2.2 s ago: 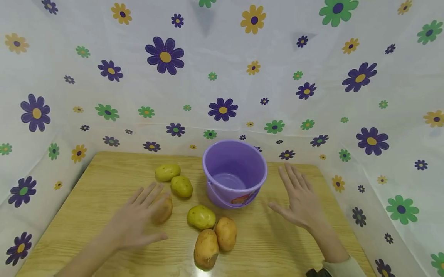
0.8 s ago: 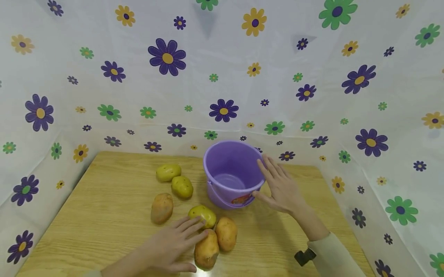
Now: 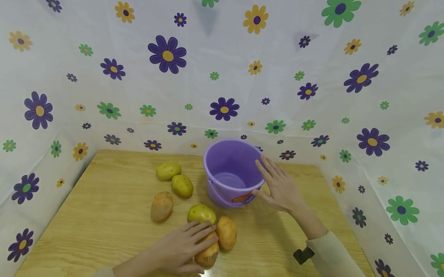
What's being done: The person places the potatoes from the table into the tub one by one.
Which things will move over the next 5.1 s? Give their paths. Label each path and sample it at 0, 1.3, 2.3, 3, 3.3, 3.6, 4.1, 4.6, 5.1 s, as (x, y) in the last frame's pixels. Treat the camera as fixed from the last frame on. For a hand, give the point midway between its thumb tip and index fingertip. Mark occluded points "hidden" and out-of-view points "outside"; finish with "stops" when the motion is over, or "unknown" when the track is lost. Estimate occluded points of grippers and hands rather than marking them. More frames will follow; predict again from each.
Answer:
large brown potato: (207, 250) (205, 253) (202, 239) (203, 220) (205, 213) (207, 207) (213, 195) (219, 185) (221, 176)
left hand: (213, 250) (212, 256) (209, 242) (211, 224) (214, 215) (217, 208) (222, 198) (227, 188) (229, 179)

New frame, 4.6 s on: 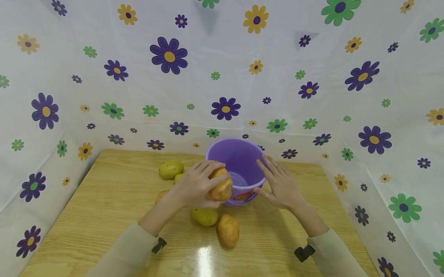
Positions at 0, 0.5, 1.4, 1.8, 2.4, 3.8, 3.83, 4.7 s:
large brown potato: (220, 184) (222, 175) (230, 166) (233, 163) (234, 165) (235, 180) stops
left hand: (228, 187) (230, 178) (238, 169) (240, 166) (240, 167) (238, 168) (238, 169) (240, 184)

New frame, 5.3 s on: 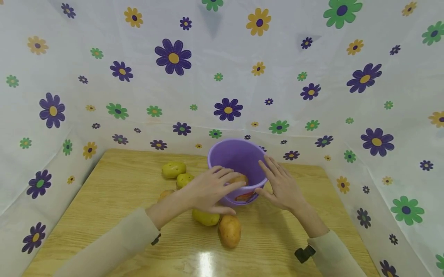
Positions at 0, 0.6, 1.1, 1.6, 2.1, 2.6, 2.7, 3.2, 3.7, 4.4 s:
left hand: (241, 196) (239, 218) (235, 234) (235, 239) (237, 237) (240, 236) (240, 235) (241, 236) (239, 238) (239, 239)

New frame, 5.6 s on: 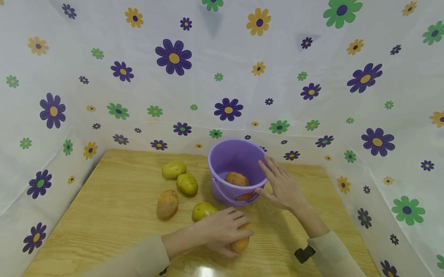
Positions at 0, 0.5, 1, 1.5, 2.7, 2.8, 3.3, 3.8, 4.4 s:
brown potato: (239, 237) (241, 230) (243, 218) (242, 200) (236, 173) (235, 172) (233, 166) (231, 165) (229, 167)
left hand: (245, 241) (246, 236) (250, 223) (249, 204) (243, 177) (242, 175) (240, 170) (238, 167) (237, 168)

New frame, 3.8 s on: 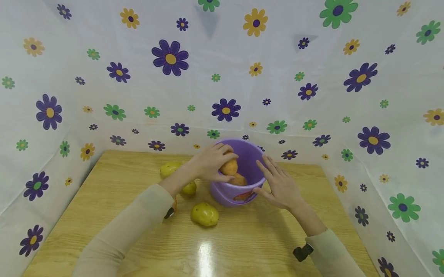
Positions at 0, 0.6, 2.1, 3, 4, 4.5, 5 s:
left hand: (236, 167) (235, 168) (236, 175) (226, 189) (220, 210) (217, 218) (211, 215)

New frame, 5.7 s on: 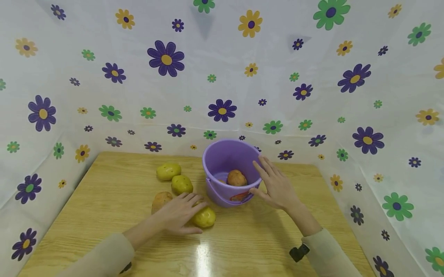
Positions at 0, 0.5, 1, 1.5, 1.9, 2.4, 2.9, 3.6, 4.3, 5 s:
yellow-green potato: (203, 217) (203, 217) (203, 217) (203, 217) (203, 218) (203, 220) (204, 224) (209, 223) (216, 225) (221, 220)
left hand: (207, 214) (209, 216) (210, 215) (211, 215) (211, 216) (210, 218) (212, 222) (215, 222) (220, 225) (226, 220)

